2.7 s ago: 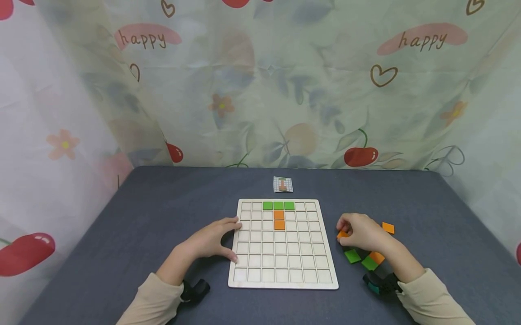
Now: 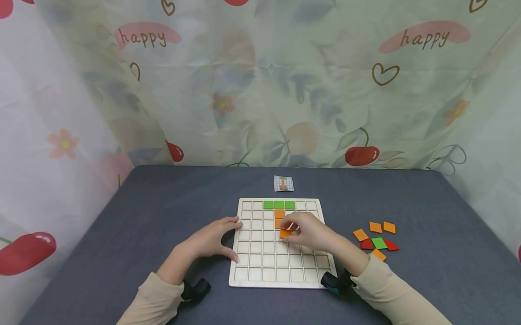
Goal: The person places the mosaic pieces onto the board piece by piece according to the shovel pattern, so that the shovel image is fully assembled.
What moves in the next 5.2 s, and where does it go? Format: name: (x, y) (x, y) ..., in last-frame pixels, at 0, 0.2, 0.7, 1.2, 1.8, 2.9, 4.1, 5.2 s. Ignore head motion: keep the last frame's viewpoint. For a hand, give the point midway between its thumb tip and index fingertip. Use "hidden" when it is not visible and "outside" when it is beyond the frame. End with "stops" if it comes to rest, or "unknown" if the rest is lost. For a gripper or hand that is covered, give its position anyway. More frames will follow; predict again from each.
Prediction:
orange square mosaic tile: (360, 235) (360, 235) (360, 235) (360, 235) (360, 235) (360, 235) (358, 231) (338, 226)
right hand: (281, 232) (279, 233) (278, 233) (277, 233) (279, 232) (345, 227) (351, 231) (331, 224)

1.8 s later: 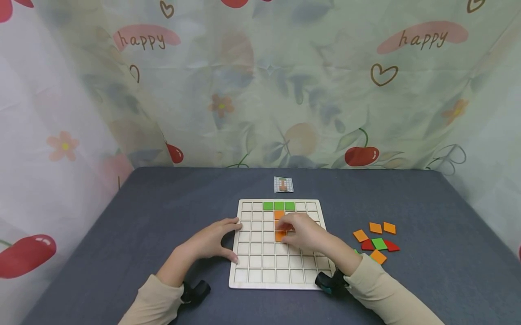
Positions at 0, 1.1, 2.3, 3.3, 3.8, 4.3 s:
orange square mosaic tile: (360, 236) (360, 236) (358, 232) (338, 227) (328, 230) (315, 234)
right hand: (279, 233) (345, 228) (351, 231) (331, 225) (321, 229) (310, 234)

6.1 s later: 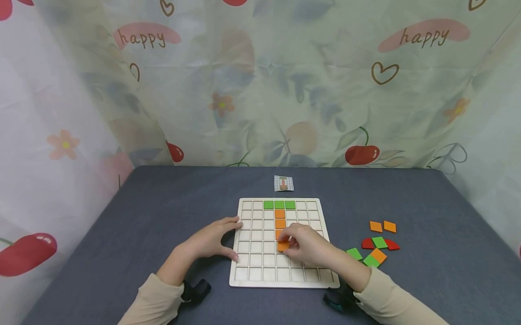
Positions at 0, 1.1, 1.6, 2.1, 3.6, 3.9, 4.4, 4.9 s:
orange square mosaic tile: (376, 227) (376, 227) (376, 227) hidden (372, 222) (362, 221) (344, 225) (330, 231)
right hand: (282, 244) (284, 241) (323, 220) (355, 214) (366, 223) (356, 222) (339, 226) (326, 230)

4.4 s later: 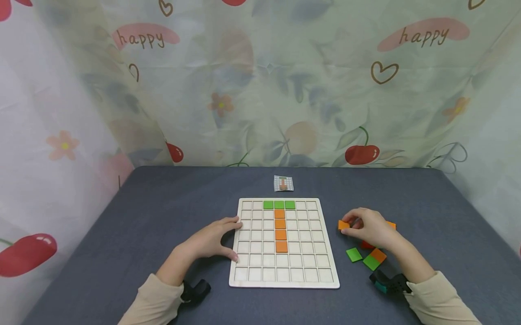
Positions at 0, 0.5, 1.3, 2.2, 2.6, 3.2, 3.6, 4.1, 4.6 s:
orange square mosaic tile: (344, 225) (330, 231) (316, 238) (299, 245) (296, 247) stops
right hand: (339, 226) (325, 230) (312, 238) (296, 244) (293, 245) (292, 245) (292, 245) (318, 232) (360, 218)

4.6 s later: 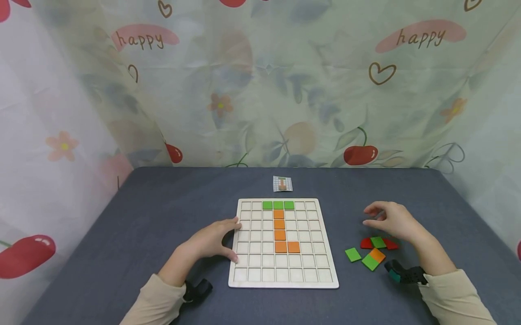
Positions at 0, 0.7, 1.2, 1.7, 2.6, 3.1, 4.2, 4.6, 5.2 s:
orange square mosaic tile: (388, 226) (388, 225) (388, 225) (388, 224) (381, 220) (363, 220) (320, 229) (305, 237) (284, 242)
right hand: (359, 218) (386, 224) (386, 226) (385, 225) (377, 222) (359, 221) (321, 228) (306, 236) (286, 242)

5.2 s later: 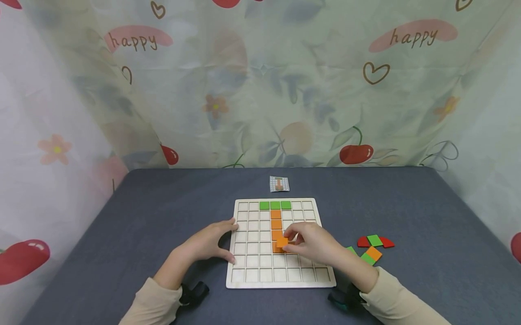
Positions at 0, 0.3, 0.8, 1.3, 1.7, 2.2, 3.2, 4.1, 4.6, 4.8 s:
orange square mosaic tile: (282, 242) (275, 244) (268, 246) stops
right hand: (283, 242) (276, 242) (269, 244) (267, 244) (268, 242) (301, 230) (369, 250) stops

